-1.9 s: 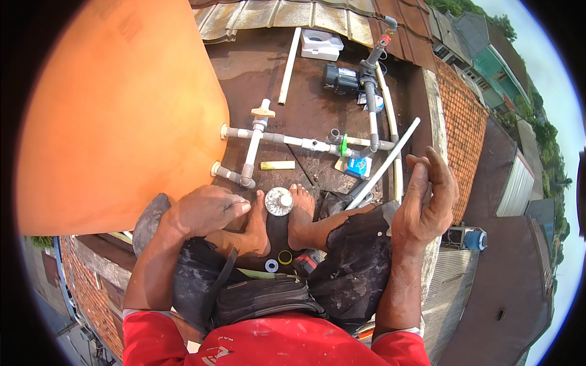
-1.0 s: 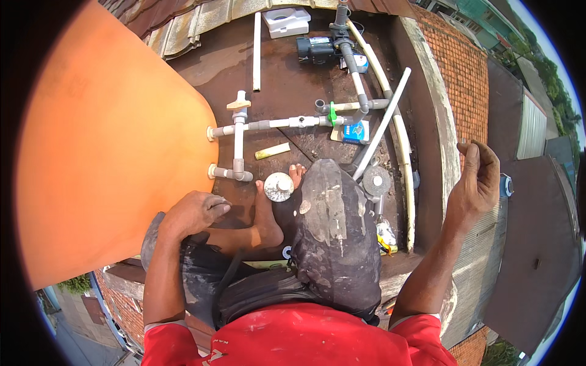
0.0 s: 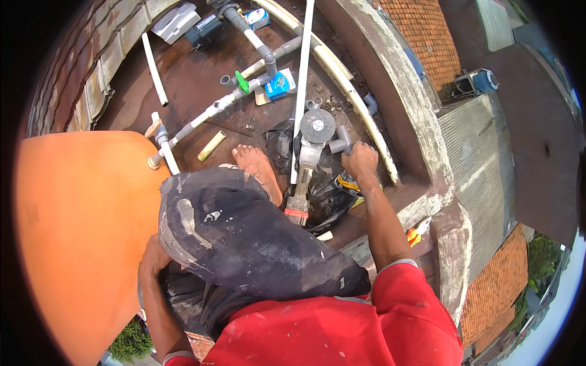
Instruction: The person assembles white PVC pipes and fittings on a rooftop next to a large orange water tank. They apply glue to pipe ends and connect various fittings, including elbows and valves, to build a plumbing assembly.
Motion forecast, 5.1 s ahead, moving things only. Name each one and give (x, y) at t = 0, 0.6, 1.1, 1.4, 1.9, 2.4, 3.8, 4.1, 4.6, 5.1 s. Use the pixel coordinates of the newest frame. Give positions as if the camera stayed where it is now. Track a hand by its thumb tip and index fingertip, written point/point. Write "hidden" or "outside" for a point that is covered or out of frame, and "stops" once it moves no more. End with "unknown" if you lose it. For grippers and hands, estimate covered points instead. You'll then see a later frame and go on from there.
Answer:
grey PVC tee fitting: hidden hidden hidden (302, 104) (264, 108) (219, 97) (232, 71) stops
cordless angle grinder: (308, 163) (308, 165) (341, 128) (342, 128) (345, 128) (343, 123) stops
grey PVC tee fitting: (342, 141) (367, 143) stops
left hand: (181, 245)/(177, 231) (189, 237)/(187, 225) (273, 133)/(273, 132) (307, 121)/(299, 121) (269, 124)/(261, 121) (225, 108)/(217, 117) (240, 85)/(235, 75) (238, 89)/(233, 76) (236, 88)/(232, 78) (233, 91)/(231, 78)
right hand: (346, 155)/(358, 150) (298, 174)/(319, 171) (344, 141)/(360, 135) (346, 147)/(363, 140) (344, 150)/(361, 142) (250, 100)/(241, 81) (240, 85)/(249, 71) (239, 89)/(247, 73) (239, 94)/(252, 67) (247, 93)/(262, 65)

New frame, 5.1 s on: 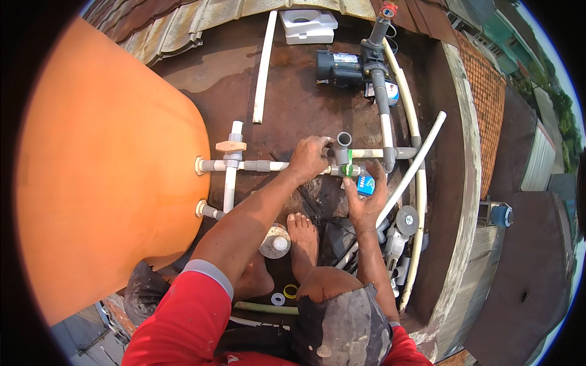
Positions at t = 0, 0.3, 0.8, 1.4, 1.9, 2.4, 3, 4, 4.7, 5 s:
left hand: (327, 158)/(332, 141) (312, 157)/(319, 137) (202, 259)/(196, 252) (155, 280)/(152, 263) (151, 279)/(148, 262) (150, 278)/(148, 261) (150, 279)/(148, 263) (167, 282)/(169, 273) (205, 285)/(201, 278) (206, 287)/(201, 280)
right hand: (347, 181)/(376, 163) (370, 182)/(392, 171) (369, 278)/(371, 278) (367, 289)/(377, 277) (360, 290)/(361, 285) (365, 289)/(369, 291) (369, 283)/(371, 280) (366, 213)/(374, 208) (337, 159)/(362, 148) (340, 155)/(361, 147)

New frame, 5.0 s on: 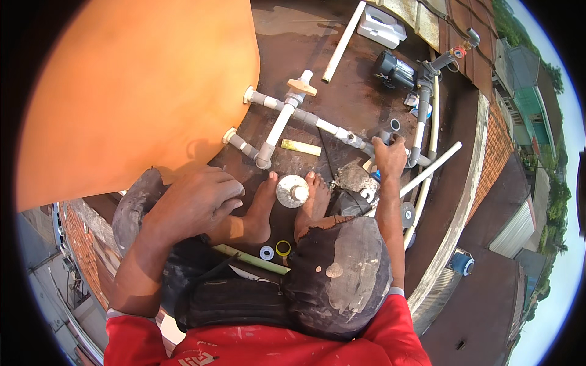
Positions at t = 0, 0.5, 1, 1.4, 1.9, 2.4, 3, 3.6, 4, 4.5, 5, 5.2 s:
grey PVC tee fitting: (389, 132) (413, 161) (396, 183) (369, 147) (301, 170) (287, 187) (293, 185) (295, 187) (271, 209) (299, 249) (262, 253) (280, 253)
long white PVC pipe with printed lettering: (416, 180) (416, 180) (416, 180) (416, 180) (416, 180) (416, 180) (416, 180) (412, 186) (511, 193) (495, 128) (369, 113) (408, 126)
left hand: (234, 205)/(231, 197) (328, 180)/(332, 155) (380, 145)/(367, 167) (375, 122)/(374, 139) (310, 179)/(305, 169) (293, 198)/(288, 186) (297, 196)/(292, 183) (302, 200)/(294, 189) (291, 222)/(280, 216) (323, 257)/(313, 243) (295, 251)/(286, 244) (308, 240)/(303, 236)
right hand: (377, 137)/(393, 139) (413, 165)/(399, 163) (399, 200)/(393, 187) (361, 186)/(365, 176) (379, 180)/(388, 183) (368, 129)/(374, 131) (378, 140)/(385, 141) (369, 211)/(377, 216) (461, 222)/(460, 219) (533, 121)/(506, 118) (364, 90)/(342, 110) (425, 98)/(394, 108)

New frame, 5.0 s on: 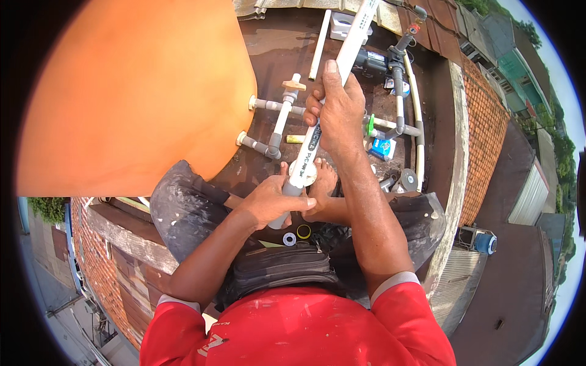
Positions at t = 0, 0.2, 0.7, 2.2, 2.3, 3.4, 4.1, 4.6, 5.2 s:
grey PVC tee fitting: (285, 201) (298, 202) (355, 129) (364, 117) (365, 116) (366, 119) (343, 154) (329, 164) (333, 162)
long white PVC pipe with printed lettering: (339, 75) (363, 75) (487, 124) (492, 142) (492, 141) (493, 135) (483, 111) (486, 109) (483, 105)
left hand: (313, 201)/(304, 200) (322, 192)/(317, 192) (355, 112)/(361, 124) (353, 103)/(364, 117) (354, 102)/(365, 116) (356, 111)/(367, 119) (339, 136)/(346, 144) (320, 146)/(330, 152) (324, 148)/(334, 154)
right hand: (331, 62)/(323, 80) (367, 54)/(354, 69) (504, 101)/(491, 101) (514, 113)/(496, 110) (514, 113)/(497, 110) (511, 109)/(495, 106) (493, 94)/(479, 97) (492, 92)/(480, 98) (484, 84)/(473, 93)

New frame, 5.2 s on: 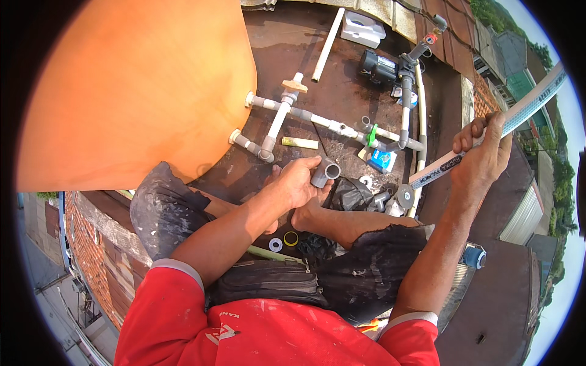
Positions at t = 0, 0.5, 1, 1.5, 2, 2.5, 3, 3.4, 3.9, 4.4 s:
grey PVC tee fitting: (326, 172) (328, 171) (328, 170) (329, 169) (330, 170) (331, 167) (294, 157) (279, 158) (282, 179) (270, 168)
long white PVC pipe with printed lettering: (494, 134) (494, 137) (493, 138) (494, 141) (495, 143) (483, 125) (357, 119) (339, 109) (336, 118) (328, 120)
left hand: (317, 156)/(328, 163) (317, 159)/(328, 164) (318, 158)/(327, 161) (318, 158)/(328, 161) (318, 160)/(331, 162) (319, 160)/(331, 156) (284, 161)/(286, 141) (276, 165)/(267, 149) (269, 179)/(289, 155) (263, 167)/(288, 166)
right hand: (501, 114)/(487, 122) (505, 118)/(490, 125) (504, 119)/(491, 127) (506, 123)/(491, 123) (508, 123)/(494, 128) (475, 110)/(463, 120) (345, 120)/(348, 132) (328, 120)/(334, 128) (323, 130)/(330, 134) (318, 132)/(318, 136)

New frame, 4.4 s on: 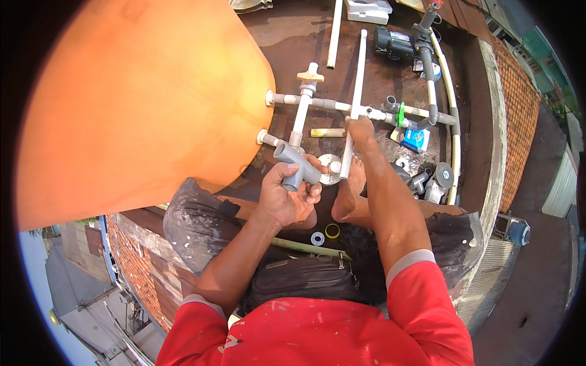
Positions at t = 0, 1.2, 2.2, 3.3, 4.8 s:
grey PVC tee fitting: (298, 166) (292, 163) (285, 156) (297, 168) (295, 145)
long white PVC pipe with printed lettering: (355, 105) (346, 96) stops
left hand: (290, 166)/(317, 161) (305, 157)/(298, 144) (292, 152)/(286, 149) (293, 163)/(297, 168) (289, 143)/(291, 140)
right hand: (347, 119)/(348, 123) (357, 125)/(368, 130) (331, 170)/(336, 167) (342, 169)/(350, 166) (338, 165)/(345, 141)

